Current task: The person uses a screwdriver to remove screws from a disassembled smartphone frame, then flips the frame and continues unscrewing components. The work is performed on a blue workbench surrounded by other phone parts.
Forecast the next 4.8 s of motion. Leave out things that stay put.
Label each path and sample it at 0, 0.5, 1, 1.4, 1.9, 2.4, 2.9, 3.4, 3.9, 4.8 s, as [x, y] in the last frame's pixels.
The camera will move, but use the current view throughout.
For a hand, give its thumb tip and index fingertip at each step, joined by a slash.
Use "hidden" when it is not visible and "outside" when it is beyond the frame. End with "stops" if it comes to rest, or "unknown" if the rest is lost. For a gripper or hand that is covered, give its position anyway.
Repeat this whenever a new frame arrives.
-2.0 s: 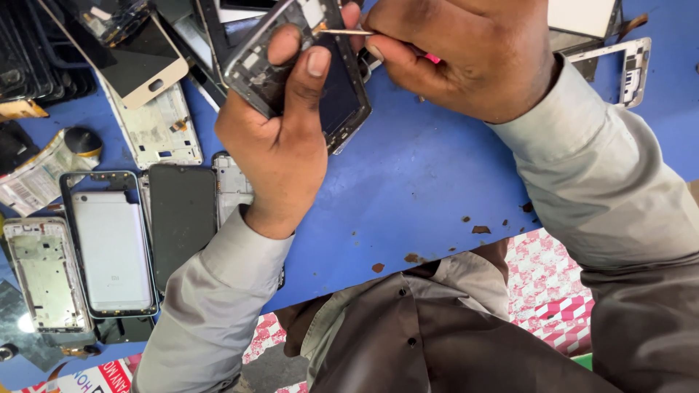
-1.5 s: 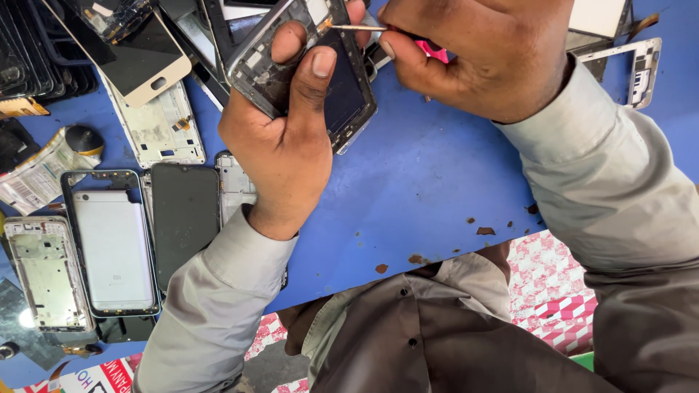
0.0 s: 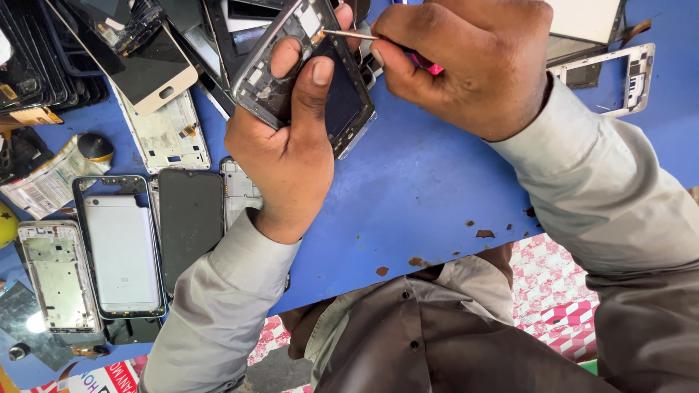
left hand: [322, 68]/[308, 38] [322, 70]/[309, 40] [327, 69]/[317, 46] [325, 69]/[313, 59] [322, 65]/[315, 43] [321, 71]/[317, 43] [324, 71]/[317, 40] [321, 72]/[312, 59] [322, 68]/[325, 47] [311, 77]/[313, 60]
right hand: [407, 46]/[399, 40] [409, 47]/[403, 42] [406, 47]/[407, 51] [396, 47]/[401, 52] [408, 46]/[404, 45] [417, 45]/[410, 45] [416, 46]/[411, 42] [414, 52]/[406, 44] [408, 51]/[404, 48] [420, 43]/[413, 41]

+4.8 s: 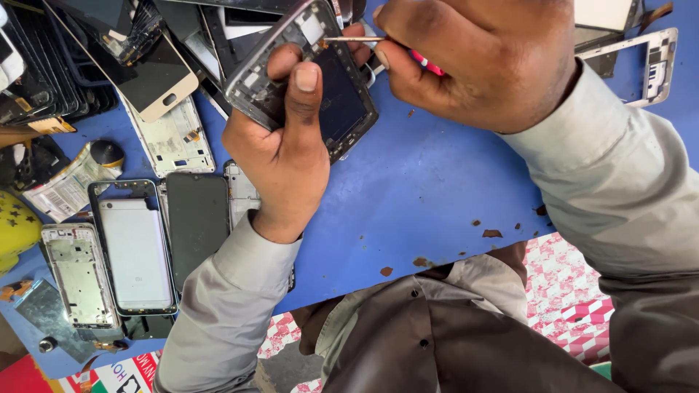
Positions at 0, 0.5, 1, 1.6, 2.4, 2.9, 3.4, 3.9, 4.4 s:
dark smartphone back frame with round camera hole: [320, 84] [323, 85] [329, 94] [342, 108] [350, 127] [338, 120] stops
small red and black screwdriver: [388, 39] [392, 41] [391, 55] [395, 58] [402, 61] [375, 72] stops
left hand: [309, 79]/[312, 61] [304, 75]/[311, 54] [282, 105]/[236, 77] [282, 108]/[243, 81] [260, 110]/[360, 37] [239, 99]/[347, 37] [242, 92]/[352, 49] [250, 90]/[354, 58] [245, 86]/[352, 57]
right hand: [420, 41]/[412, 39] [411, 53]/[407, 30] [364, 82]/[373, 27] [374, 73]/[396, 45] [379, 75]/[402, 43] [371, 87]/[401, 55] [368, 89]/[406, 59] [369, 94]/[400, 59] [365, 98]/[398, 56]

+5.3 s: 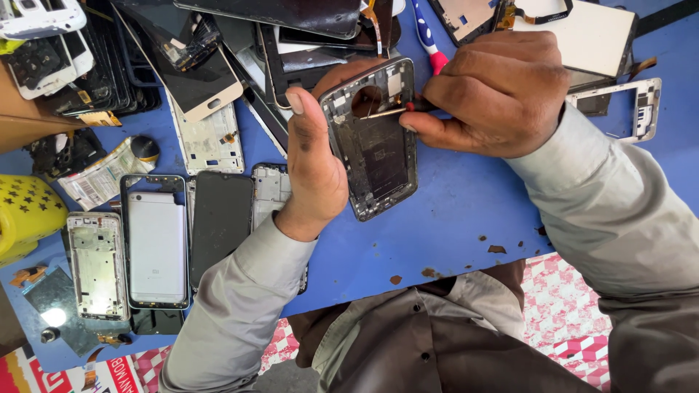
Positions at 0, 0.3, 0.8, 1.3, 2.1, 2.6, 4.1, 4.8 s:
small red and black screwdriver: [411, 107] [413, 109] [414, 114] [418, 126] [445, 75] [447, 68] [422, 136] [427, 149]
left hand: [289, 91]/[381, 80] [289, 90]/[383, 83] [274, 82]/[368, 83] [289, 78]/[390, 95] [289, 88]/[402, 86] [292, 89]/[411, 92] [269, 86]/[402, 90] [264, 84]/[400, 89]
right hand: [402, 120]/[437, 91] [407, 123]/[442, 92] [405, 129]/[440, 98] [402, 131]/[442, 102] [439, 84]/[469, 65] [435, 77]/[476, 62] [408, 144]/[444, 111] [411, 153]/[448, 120]

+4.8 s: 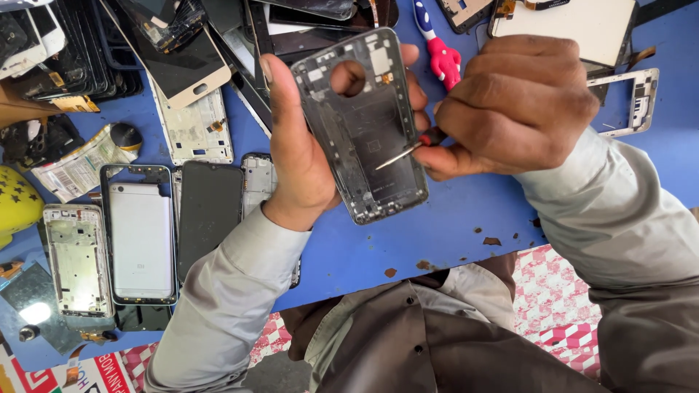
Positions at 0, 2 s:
left hand: [254, 71]/[397, 78] [241, 108]/[376, 63]
right hand: [408, 144]/[446, 110] outside

